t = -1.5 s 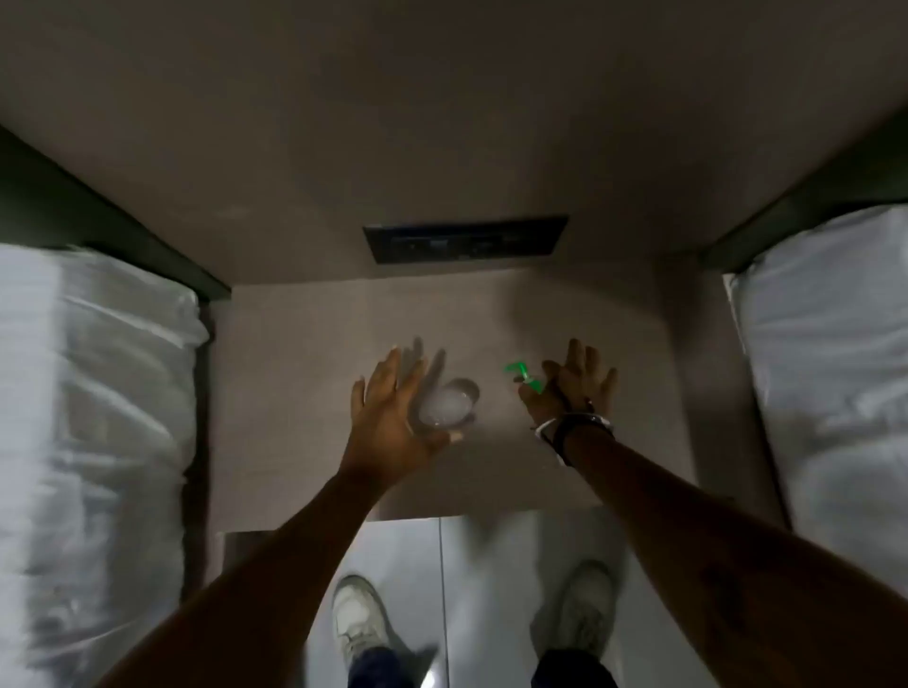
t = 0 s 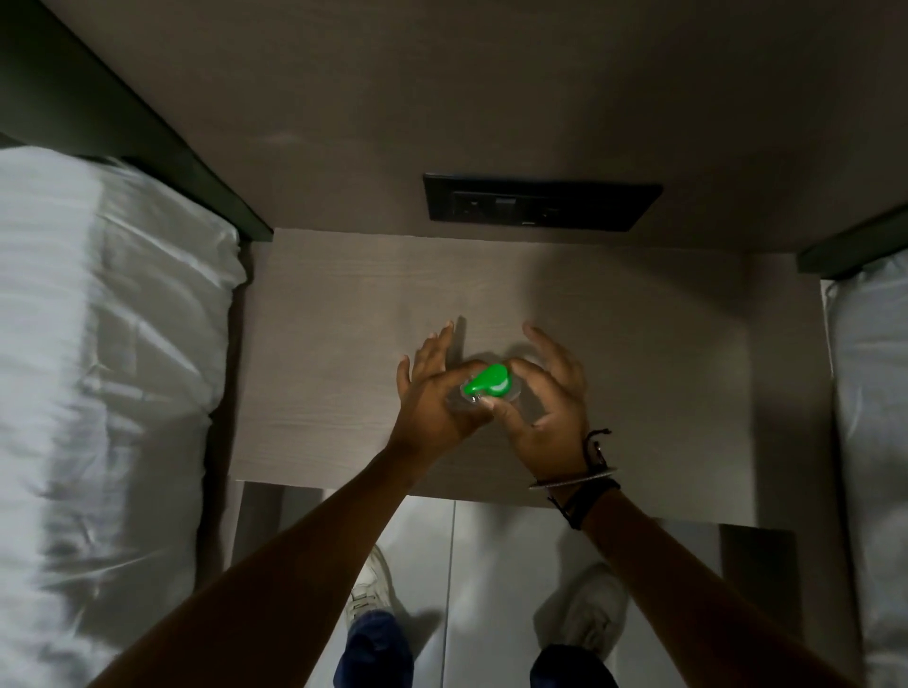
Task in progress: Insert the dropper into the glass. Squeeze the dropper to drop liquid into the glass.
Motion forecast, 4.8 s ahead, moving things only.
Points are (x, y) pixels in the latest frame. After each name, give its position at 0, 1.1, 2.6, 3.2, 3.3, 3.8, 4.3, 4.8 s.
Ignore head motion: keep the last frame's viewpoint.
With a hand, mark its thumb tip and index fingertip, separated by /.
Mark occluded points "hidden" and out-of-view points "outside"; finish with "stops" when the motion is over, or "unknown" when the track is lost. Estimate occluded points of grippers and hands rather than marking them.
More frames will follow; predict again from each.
small clear bottle: (480, 394) (487, 390) (488, 393) (489, 387) (487, 387) (488, 390) (489, 387) (497, 387)
left hand: (501, 401)/(485, 353) (493, 407)/(480, 363) (502, 407)/(487, 371) (497, 407)/(487, 366) (494, 408)/(485, 364) (495, 405)/(489, 357) stops
right hand: (483, 397)/(500, 366) (461, 405)/(491, 357) (484, 402)/(489, 367) (462, 398)/(507, 357) (473, 394)/(499, 354) (485, 402)/(497, 369) (480, 390)/(499, 371) (470, 405)/(511, 339)

